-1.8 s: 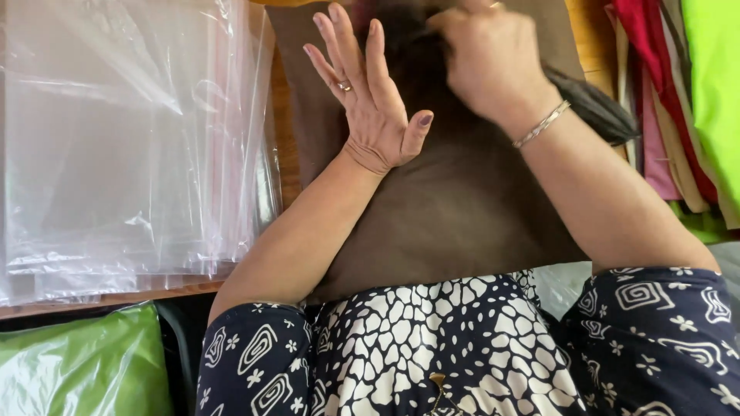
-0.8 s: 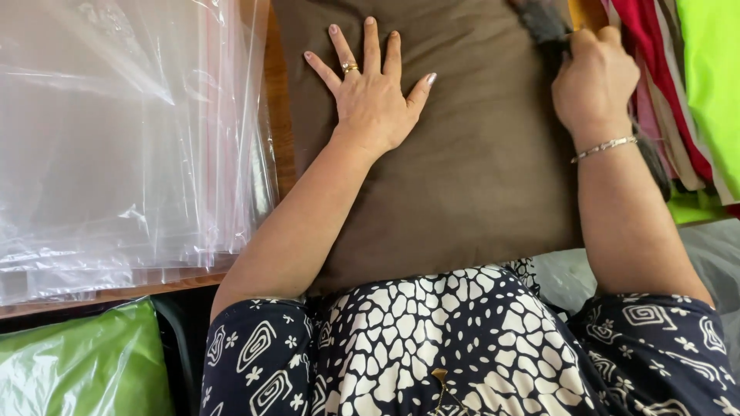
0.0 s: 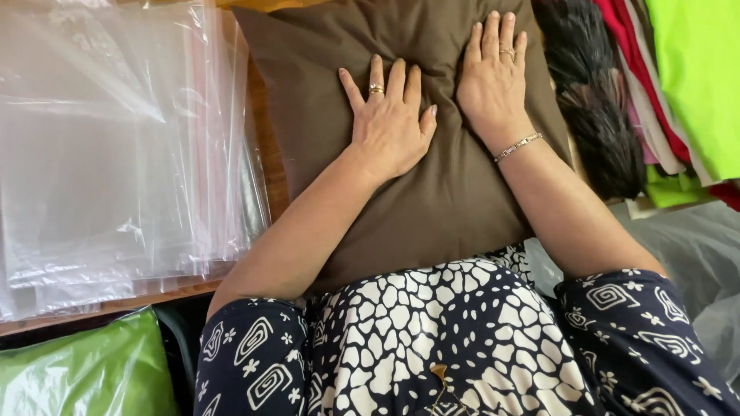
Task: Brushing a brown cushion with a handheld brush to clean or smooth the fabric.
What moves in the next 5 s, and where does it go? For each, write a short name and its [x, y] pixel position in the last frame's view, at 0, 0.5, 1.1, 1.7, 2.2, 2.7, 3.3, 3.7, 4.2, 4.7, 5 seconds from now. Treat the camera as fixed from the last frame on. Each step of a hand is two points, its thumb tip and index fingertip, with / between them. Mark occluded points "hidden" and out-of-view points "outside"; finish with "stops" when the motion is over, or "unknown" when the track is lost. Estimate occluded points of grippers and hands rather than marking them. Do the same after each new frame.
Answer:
brown cushion: [416, 129] [419, 136] [418, 120] [415, 104] [413, 125] [415, 116] [411, 129] [413, 129] [415, 127] [409, 129] [407, 125]
left hand: [432, 107]/[414, 69] [434, 119]/[424, 73] [416, 97]/[398, 59] [410, 89]/[357, 54] [399, 151]/[349, 108] [387, 49]/[325, 19] [364, 95]/[319, 78] [390, 35]/outside [342, 41]/[359, 31] [414, 60]/[374, 12] [390, 45]/[378, 13]
right hand: [475, 62]/[481, 24] [456, 48]/[461, 2] [430, 48]/outside [428, 54]/[457, 4] [427, 54]/[452, 3] [429, 56]/[455, 5] [425, 56]/[449, 3] [426, 59]/[450, 6] [428, 56]/[451, 3] [438, 37]/outside [428, 49]/outside

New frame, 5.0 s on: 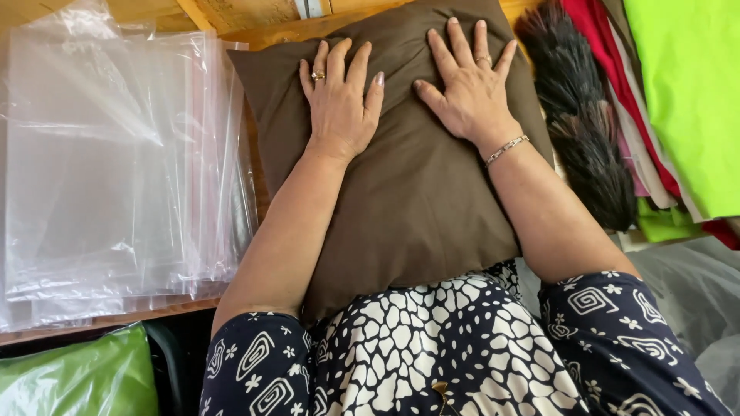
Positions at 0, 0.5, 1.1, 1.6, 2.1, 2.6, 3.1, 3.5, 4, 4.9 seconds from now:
brown cushion: [395, 153] [405, 156] [403, 164] [410, 152] [412, 152] [415, 150] [412, 153] [406, 149] stops
dark feather duster brush: [580, 119] [580, 119] [580, 119] [580, 119] [580, 119] [580, 119] [580, 119] [580, 119] [580, 119] [405, 163]
left hand: [377, 78]/[367, 47] [392, 96]/[392, 59] [393, 103]/[387, 63] [397, 100]/[391, 60] [359, 106]/[386, 67] [370, 105]/[384, 70] [386, 76]/[387, 66] [389, 77]/[390, 65] [404, 50]/[358, 26] [292, 26]/[307, 21]
right hand: [415, 81]/[432, 32] [375, 225]/[371, 166] [375, 240]/[377, 185] [363, 241]/[366, 186] [353, 237]/[349, 181] [355, 240]/[351, 182] [383, 244]/[371, 189] [463, 172]/[482, 124] [501, 84]/[529, 48] [407, 165]/[390, 142]

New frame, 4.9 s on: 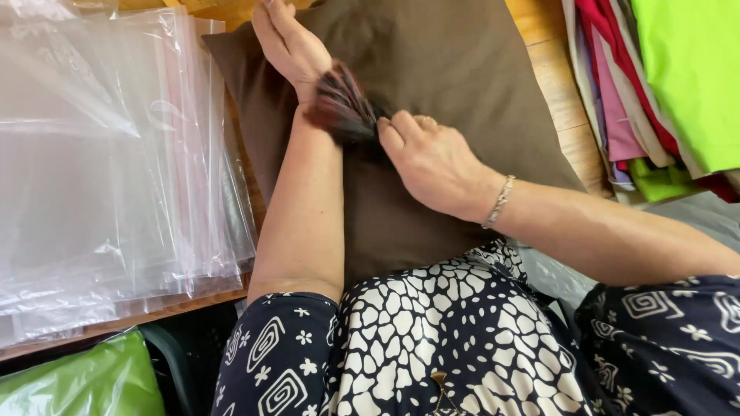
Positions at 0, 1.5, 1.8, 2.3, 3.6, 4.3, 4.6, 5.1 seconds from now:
brown cushion: [395, 129] [395, 133] [393, 125] [398, 128] [385, 130] [395, 131] [397, 137] [416, 114]
dark feather duster brush: [399, 144] hidden [444, 114] [445, 123] [566, 84] stops
left hand: [269, 4]/outside outside outside outside/[334, 15] [419, 46]/outside [459, 94]/[438, 48] [400, 165]/[367, 113] [409, 143]/[376, 106]

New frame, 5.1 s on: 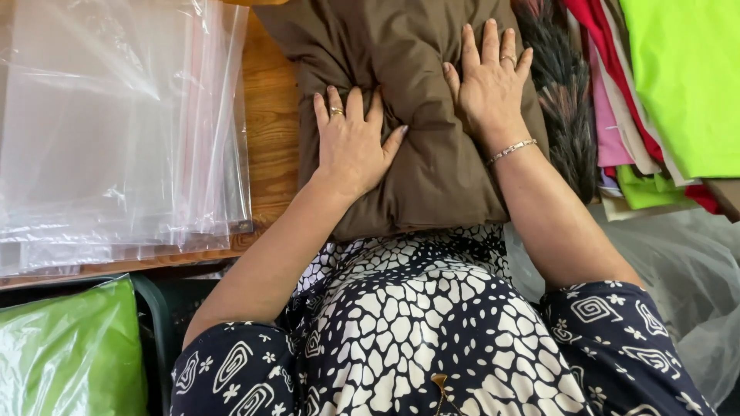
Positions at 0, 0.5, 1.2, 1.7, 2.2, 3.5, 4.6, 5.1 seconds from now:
brown cushion: [414, 104] [407, 103] [400, 115] [409, 111] [408, 112] [394, 128] stops
left hand: [403, 127]/[376, 91] [394, 121]/[363, 69] [376, 167]/[365, 116] [397, 94]/[366, 52] [406, 35]/[384, 1] [393, 55]/[374, 34] [384, 69]/[370, 16] [384, 59]/[370, 7]
right hand: [446, 65]/[468, 27] [450, 64]/[470, 29] [457, 116]/[465, 68] [485, 80]/[508, 75] [431, 36]/[451, 5] [427, 13]/[447, 6] [380, 68]/[385, 43] [419, 26]/[424, 20]

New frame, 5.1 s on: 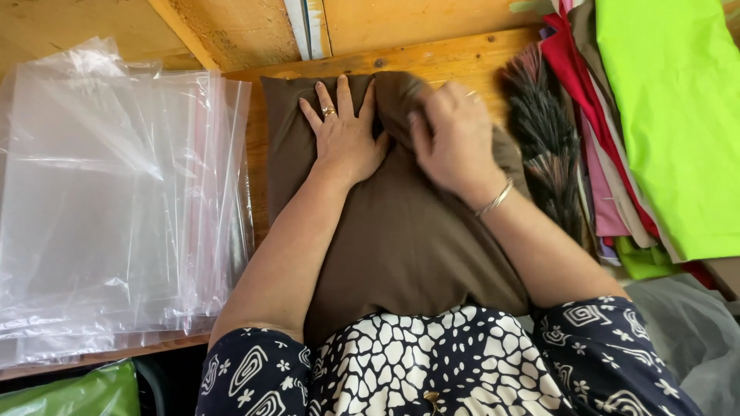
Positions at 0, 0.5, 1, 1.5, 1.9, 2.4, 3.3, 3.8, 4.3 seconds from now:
brown cushion: [399, 199] [400, 195] [401, 193] [401, 196] [403, 195] [404, 197] [404, 198] [401, 189] [409, 180]
left hand: [386, 134]/[372, 84] [392, 131]/[374, 86] [394, 127]/[374, 86] [384, 123]/[366, 110] [391, 118]/[359, 78] [390, 124]/[363, 84] [382, 121]/[367, 108] [431, 172]/[401, 120] [416, 145]/[395, 107]
right hand: [422, 111]/[427, 104] [449, 97]/[457, 86] [465, 84]/[481, 73] [444, 108]/[453, 94] [445, 84]/[474, 71] [437, 96]/[463, 90] [439, 107]/[473, 93] [448, 82]/[489, 71] [454, 88]/[495, 57]

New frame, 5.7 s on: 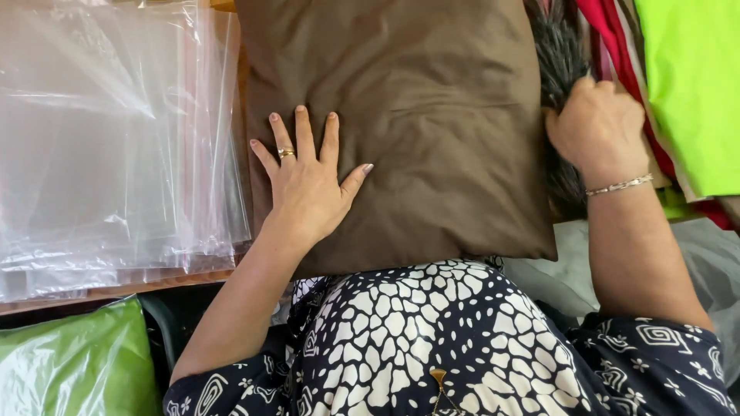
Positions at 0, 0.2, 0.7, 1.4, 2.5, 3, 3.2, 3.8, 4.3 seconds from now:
brown cushion: [395, 121] [391, 120] [403, 114] [402, 111] [432, 130] [439, 126] [443, 129] [422, 121] [427, 126]
dark feather duster brush: [567, 110] [567, 97] [441, 126] [512, 97] [489, 52] [443, 128] [568, 106] [544, 102] [485, 103]
left hand: [369, 165]/[332, 115] [405, 186]/[377, 123] [408, 168]/[400, 117] [404, 171]/[380, 123] [418, 136]/[388, 135] [376, 109]/[358, 77] [356, 72]/[337, 56] [310, 38]/[286, 22] [391, 104]/[359, 65]
right hand: [555, 100]/[589, 93] [574, 106]/[585, 95] [466, 140]/[442, 103] [524, 96]/[515, 56] [458, 27]/[468, 30] [454, 132]/[430, 94] [574, 91]/[577, 84] [543, 103]/[554, 77] [469, 106]/[491, 51]

